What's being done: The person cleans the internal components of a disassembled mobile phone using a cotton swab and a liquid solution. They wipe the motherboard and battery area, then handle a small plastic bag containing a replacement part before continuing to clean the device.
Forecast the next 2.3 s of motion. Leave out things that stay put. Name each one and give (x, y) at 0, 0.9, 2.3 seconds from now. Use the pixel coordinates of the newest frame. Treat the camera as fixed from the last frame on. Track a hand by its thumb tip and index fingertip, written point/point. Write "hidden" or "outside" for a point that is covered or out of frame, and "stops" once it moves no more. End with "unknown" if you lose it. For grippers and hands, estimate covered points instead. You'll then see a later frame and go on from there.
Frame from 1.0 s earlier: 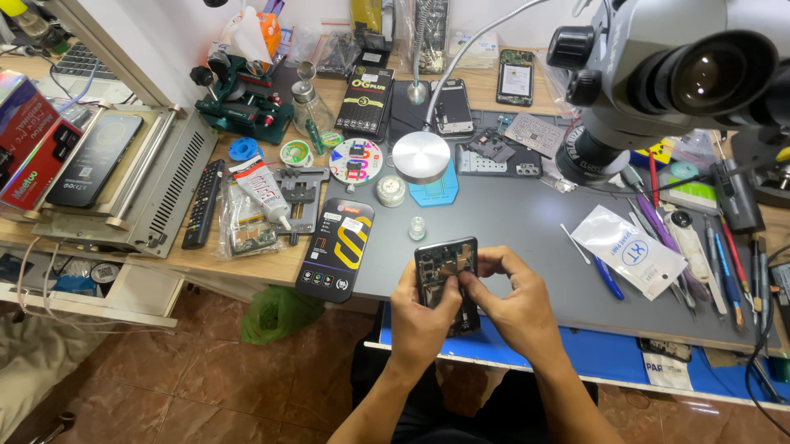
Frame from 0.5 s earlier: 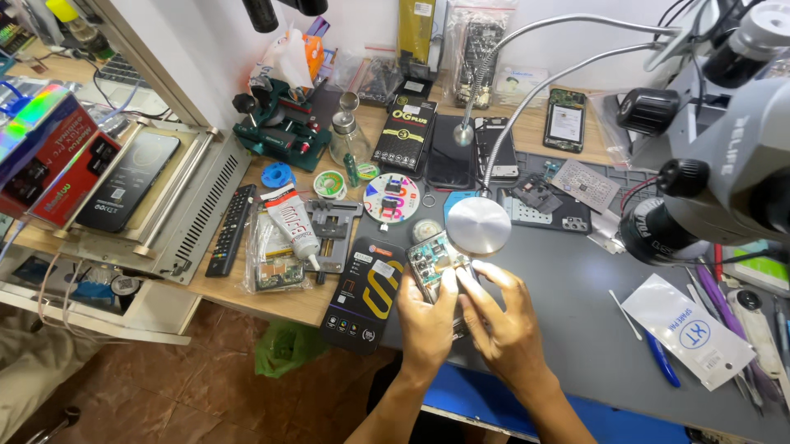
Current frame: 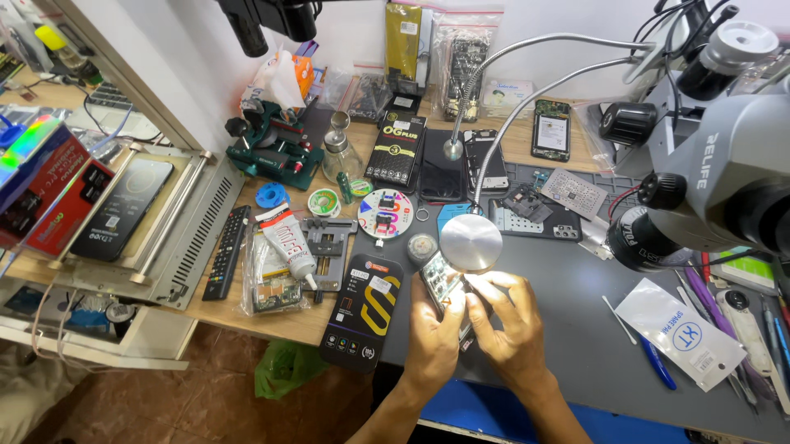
disassembled black mobile phone: (447, 294) (448, 296) (444, 310)
left hand: (460, 299)/(449, 275) (463, 311)/(449, 280) (457, 307)/(458, 303)

